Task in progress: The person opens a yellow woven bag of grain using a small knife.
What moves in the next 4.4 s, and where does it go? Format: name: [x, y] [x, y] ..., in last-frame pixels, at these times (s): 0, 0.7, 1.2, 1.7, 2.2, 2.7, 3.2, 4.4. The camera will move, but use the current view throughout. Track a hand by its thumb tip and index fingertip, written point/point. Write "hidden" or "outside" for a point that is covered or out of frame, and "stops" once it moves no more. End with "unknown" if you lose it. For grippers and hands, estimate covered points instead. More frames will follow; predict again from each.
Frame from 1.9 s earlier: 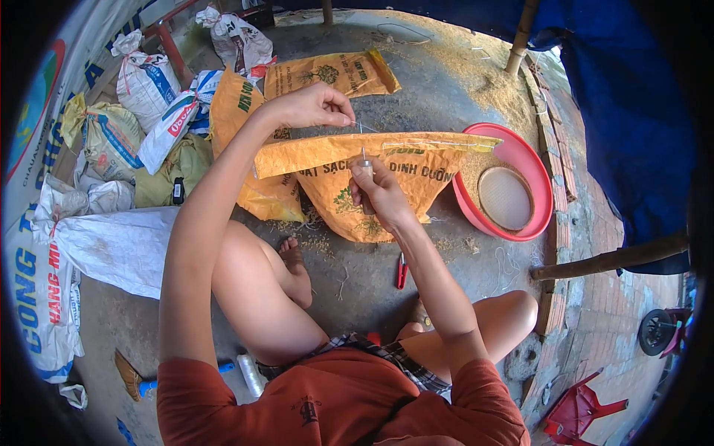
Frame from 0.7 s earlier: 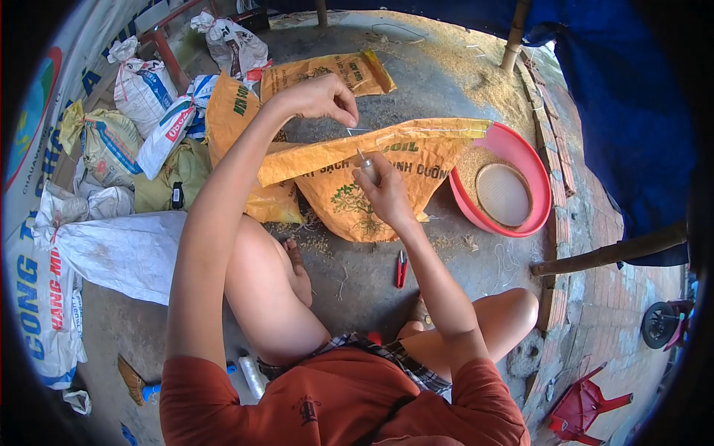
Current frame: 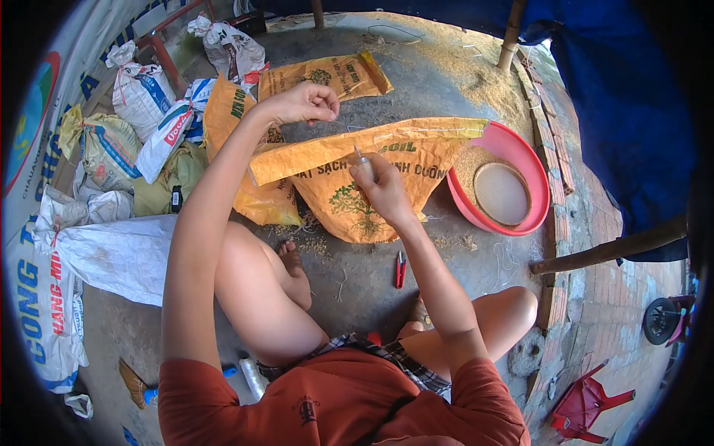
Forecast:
wooden-handled awl: [363, 163] [359, 163] [365, 152] [372, 144] [369, 164] [372, 177] [388, 150] [389, 150]
thin white thread: [345, 120] hidden hidden hidden hidden hidden hidden [365, 134]
left hand: [336, 119]/[334, 117] [346, 141]/[341, 128] [349, 122]/[343, 111] [354, 120]/[351, 107] [343, 118]/[338, 108] [343, 120]/[339, 110] [357, 140]/[353, 132] [349, 130]/[336, 129]
right hand: [352, 170]/[357, 165] [353, 163]/[343, 164] [375, 147]/[361, 149] [392, 142]/[387, 145] [362, 165]/[361, 174] [370, 163]/[360, 175] [368, 150]/[373, 155] [370, 153]/[373, 154]

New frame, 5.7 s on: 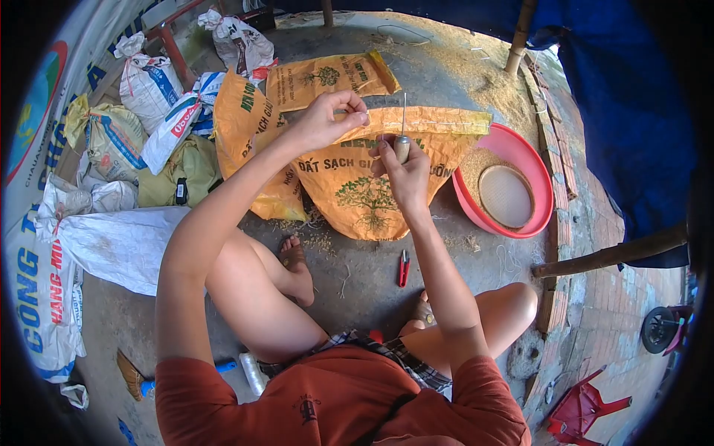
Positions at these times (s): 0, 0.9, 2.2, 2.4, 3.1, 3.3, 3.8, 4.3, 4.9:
wooden-handled awl: [403, 143] [407, 140] [403, 137] [399, 139] [404, 137] [411, 136] [498, 145] [427, 136] [418, 134]
thin white thread: [375, 130] [386, 139] [379, 132] [378, 133] [379, 136] [387, 130] [396, 127] [372, 128] [366, 128]
left hand: [366, 117]/[363, 116] [376, 137]/[385, 133] [370, 126]/[369, 123] [371, 127]/[369, 125] [371, 131]/[372, 124] [374, 135]/[385, 122] [369, 130]/[377, 121] [359, 107]/[368, 101] [383, 117]/[371, 135]
right hand: [384, 140]/[380, 140] [388, 140]/[378, 143] [383, 138]/[391, 132] [378, 142]/[385, 136] [387, 138]/[388, 148] [395, 138]/[394, 148] [479, 149]/[463, 161] [419, 141]/[423, 113] [412, 142]/[417, 120]

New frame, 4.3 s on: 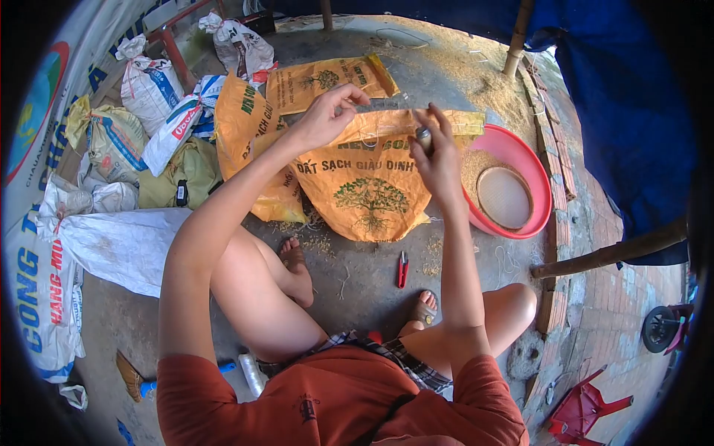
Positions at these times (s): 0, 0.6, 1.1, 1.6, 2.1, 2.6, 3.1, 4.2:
wooden-handled awl: [424, 136] [415, 135] [425, 132] [427, 130] [428, 130] [430, 130] [428, 130] [435, 117]
thin white thread: [369, 129] [363, 129] [359, 128] [331, 110] hidden hidden hidden [342, 118]
left hand: [356, 109]/[366, 103] [380, 118]/[369, 136] [359, 126]/[351, 137] [318, 84]/[316, 94] [376, 147]/[354, 135] [362, 133]/[346, 128] [363, 132]/[347, 119] [322, 120]/[313, 117]
right hand: [416, 141]/[419, 114] [409, 142]/[414, 121] [416, 136]/[424, 131] [417, 135]/[426, 131] [419, 133]/[427, 128] [418, 134]/[427, 129] [416, 133]/[425, 131] [423, 121]/[431, 115]

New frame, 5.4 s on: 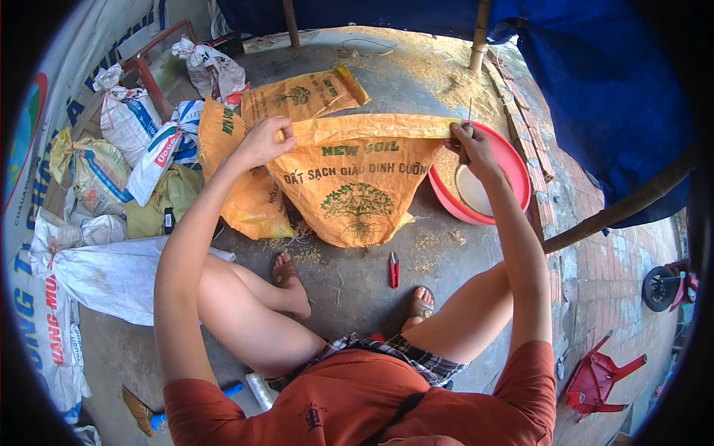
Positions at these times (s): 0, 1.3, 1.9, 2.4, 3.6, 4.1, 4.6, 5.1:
yellow woven bag: [356, 173] [370, 168] [375, 165] [372, 165] [362, 167] [350, 173] stops
wooden-handled awl: [467, 129] [493, 114] [378, 109] [411, 104] [392, 105] [353, 147] stops
left hand: [294, 140]/[284, 138] [320, 124]/[309, 120] [318, 123]/[310, 122] [306, 123]/[295, 119] [336, 116]/[333, 107] stops
right hand: [455, 125]/[452, 127] [480, 112]/[483, 104] [371, 118]/[383, 115] [399, 114]/[405, 112] [376, 115]/[387, 117] [348, 157]/[352, 163] [346, 156]/[347, 162] [343, 154]/[337, 162]

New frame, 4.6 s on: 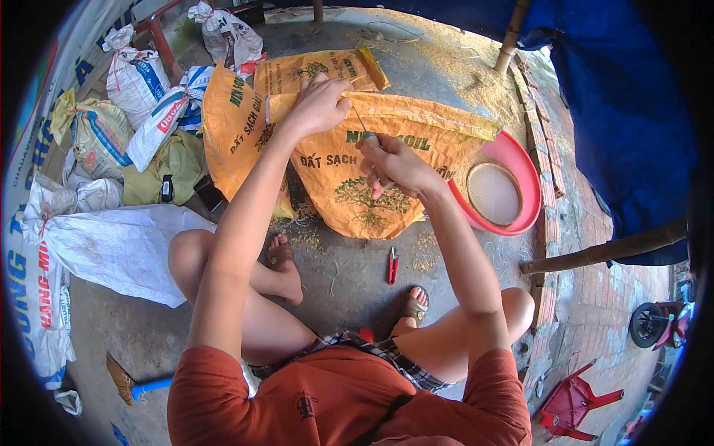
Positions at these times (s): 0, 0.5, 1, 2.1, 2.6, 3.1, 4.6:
wooden-handled awl: [369, 138] [366, 139] [373, 135] [367, 169] [364, 167] [369, 161] [381, 144]
thin white thread: hidden hidden hidden [357, 122] [354, 118] [357, 125] [351, 103]
left hand: [346, 101]/[346, 90] [351, 103]/[348, 93] [361, 106]/[358, 97] [365, 102]/[357, 125] [345, 114]/[342, 111] [361, 116]/[360, 111] [339, 102]/[339, 97]
right hand: [362, 147]/[362, 153] [359, 143]/[350, 151] [364, 135]/[355, 146] [359, 180]/[353, 172] [357, 172]/[349, 166] [362, 175]/[358, 166] [373, 152]/[371, 144]

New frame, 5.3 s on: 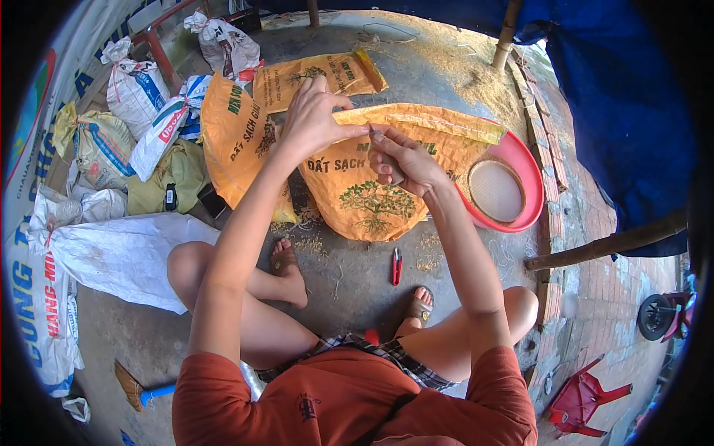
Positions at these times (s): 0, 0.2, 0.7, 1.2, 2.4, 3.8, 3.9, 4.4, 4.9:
wooden-handled awl: [380, 145] [380, 142] [370, 145] [372, 144] [381, 143] [422, 152] [426, 134] [381, 143] [392, 129]
left hand: [362, 130]/[347, 107] [360, 127]/[348, 107] [351, 115]/[347, 100] [359, 115]/[346, 102] [354, 107]/[342, 99] [348, 122]/[347, 109] [348, 120]/[346, 110] [366, 127]/[351, 129] [349, 122]/[343, 118]
right hand: [377, 136]/[367, 133] [379, 135]/[368, 127] [367, 149]/[364, 135] [377, 138]/[367, 143] [382, 148]/[381, 143] [412, 157]/[413, 155] [410, 143]/[411, 141] [368, 144]/[377, 138] [372, 133]/[375, 133]

